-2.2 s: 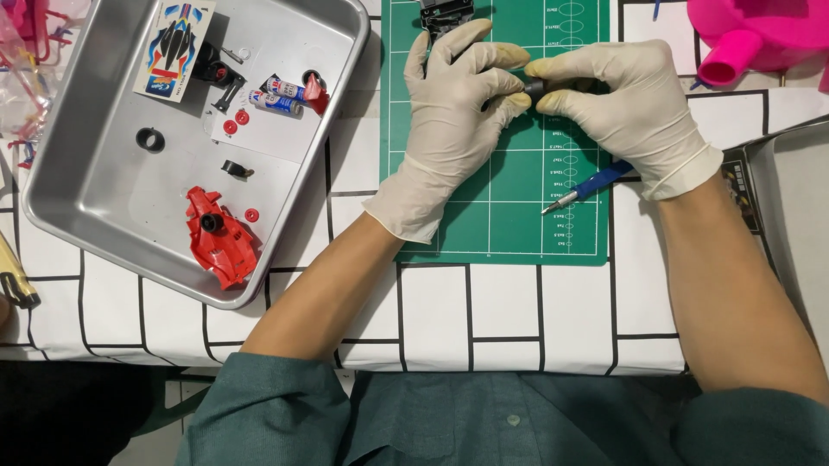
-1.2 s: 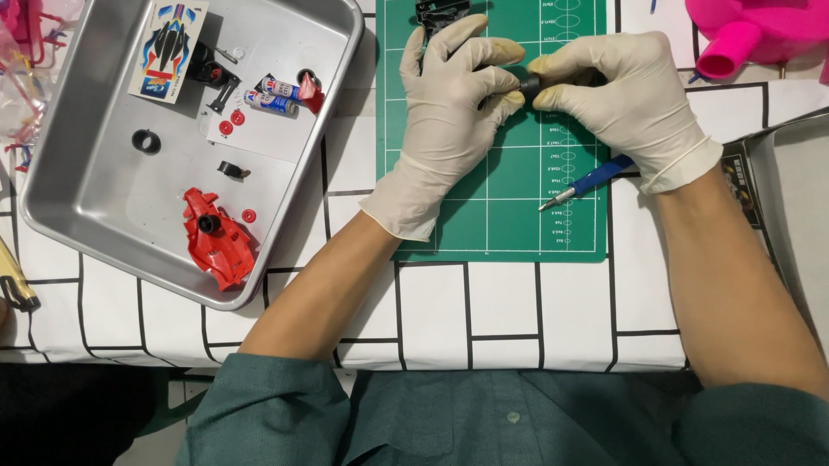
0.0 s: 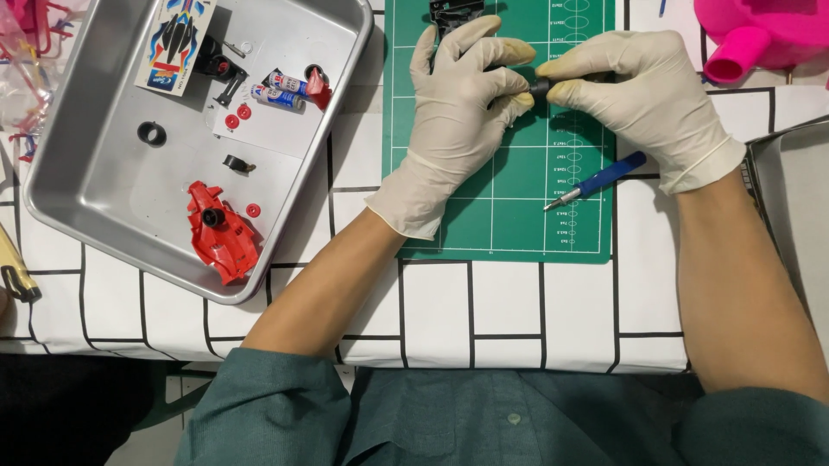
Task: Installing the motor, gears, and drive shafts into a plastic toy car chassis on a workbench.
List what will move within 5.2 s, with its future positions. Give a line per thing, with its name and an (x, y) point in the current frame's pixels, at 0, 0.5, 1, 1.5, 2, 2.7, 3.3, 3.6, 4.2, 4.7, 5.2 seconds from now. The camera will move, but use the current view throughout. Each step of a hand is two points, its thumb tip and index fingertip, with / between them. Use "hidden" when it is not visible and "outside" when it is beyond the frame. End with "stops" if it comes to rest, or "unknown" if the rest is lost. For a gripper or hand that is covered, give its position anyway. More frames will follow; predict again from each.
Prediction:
black toy car chassis: (455, 14) (455, 14) (455, 14) (455, 14) (455, 14) (455, 14) (455, 14) (455, 14) (455, 14) (455, 14) (468, 58)
left hand: (531, 100)/(525, 93) (523, 101)/(525, 92) (516, 105)/(530, 82) (520, 100)/(526, 88) (532, 99)/(525, 94) (531, 107)/(529, 97) (525, 99)/(527, 100) (525, 98)/(525, 103) (527, 96)/(528, 99) (529, 100)/(526, 97) (456, 48)/(453, 37)
right hand: (543, 94)/(545, 67) (541, 98)/(543, 70) (537, 94)/(539, 75) (536, 95)/(538, 75) (543, 94)/(544, 73) (537, 100)/(541, 80) (538, 103)/(539, 76) (534, 101)/(538, 80) (534, 100)/(538, 76) (532, 100)/(535, 74) (534, 103)/(524, 75)

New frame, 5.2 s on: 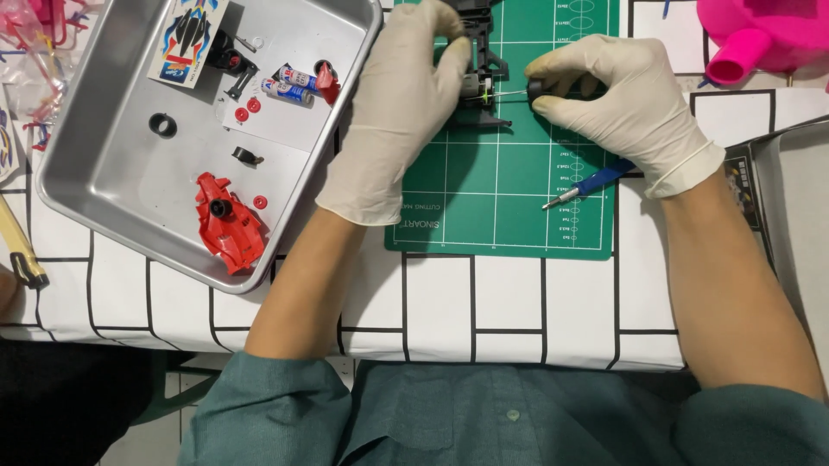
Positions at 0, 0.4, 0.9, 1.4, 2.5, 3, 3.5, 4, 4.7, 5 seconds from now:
black toy car chassis: (475, 54) (473, 55) (493, 35) (493, 43) (493, 51) (496, 53) stops
black wheel with axle: (535, 91) (534, 94) (554, 76) (559, 77) (550, 78) (548, 79) (542, 80) (538, 83) stops
left hand: (463, 46)/(460, 35) (463, 65)/(430, 59) (483, 33)/(475, 23) (478, 23)/(489, 1) (494, 35)/(500, 4) (493, 37)/(497, 4) (492, 37)/(496, 7) (495, 38)/(503, 15) (503, 38)/(511, 20) (497, 39)/(505, 15)
right hand: (539, 101)/(529, 72) (529, 111)/(523, 76) (545, 89)/(549, 51) (547, 89)/(552, 53) (540, 88)/(544, 51) (537, 86)/(539, 53) (530, 88)/(532, 54) (524, 92)/(530, 63) (547, 79)/(542, 66) (539, 81)/(541, 68)

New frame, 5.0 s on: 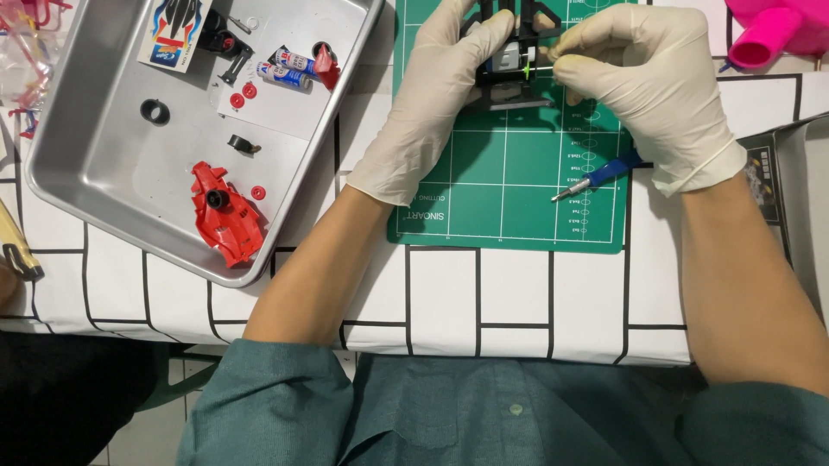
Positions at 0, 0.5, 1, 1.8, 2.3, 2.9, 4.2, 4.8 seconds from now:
right hand: (554, 63)/(556, 48) (547, 67)/(550, 46) (552, 69)/(550, 52) (546, 74)/(546, 63) (545, 84)/(558, 55) (551, 85)/(554, 51) (544, 59)/(535, 56) (539, 60)/(534, 46)

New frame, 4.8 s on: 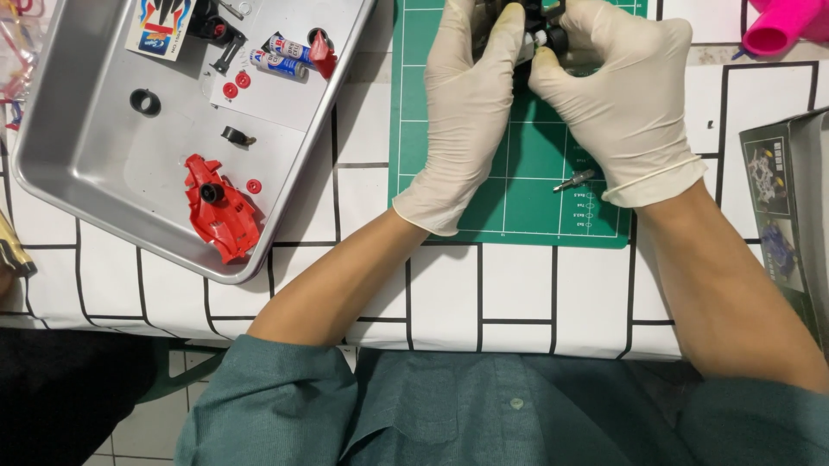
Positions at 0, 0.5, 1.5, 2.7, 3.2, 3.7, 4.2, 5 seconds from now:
left hand: (515, 13)/outside outside outside/(509, 6) (502, 9)/outside outside/(497, 11) outside/(512, 9) stops
right hand: (546, 47)/(540, 32) (548, 52)/(560, 14) (530, 50)/(537, 39) (538, 49)/(526, 28) (545, 55)/(549, 20) (552, 42)/outside (549, 59)/(563, 31) (556, 58)/(563, 28)

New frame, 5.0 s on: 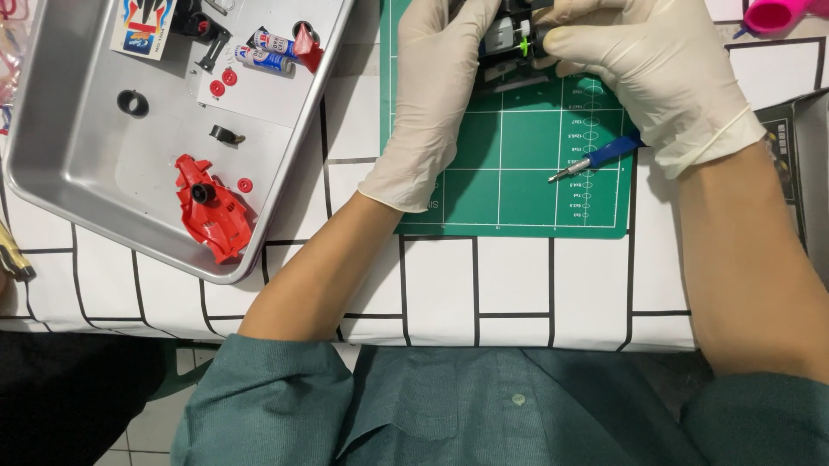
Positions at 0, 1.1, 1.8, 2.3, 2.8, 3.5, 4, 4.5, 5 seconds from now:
black toy car chassis: (509, 18) (510, 22) (518, 13) (537, 1) (535, 3) (540, 17) (542, 14) (538, 19) (536, 19)
black wheel with axle: (541, 39) (543, 42) (556, 43) (581, 49) (580, 50) (580, 62) (580, 59) hidden hidden
black toy wheel: (224, 135) (224, 135) (224, 135) (224, 135) (220, 132) (373, 87) (487, 52) (482, 68) (481, 67)
left hand: outside outside/(500, 1) outside outside (224, 136)/(212, 107) (442, 144)/(444, 130) (474, 68)/(491, 30) (469, 75)/(482, 38) (475, 74)/(490, 46)
right hand: (544, 43)/(550, 11) (542, 40)/(547, 14) outside outside outside (571, 12)/outside (587, 11)/outside (563, 37)/outside (555, 63)/(534, 25)

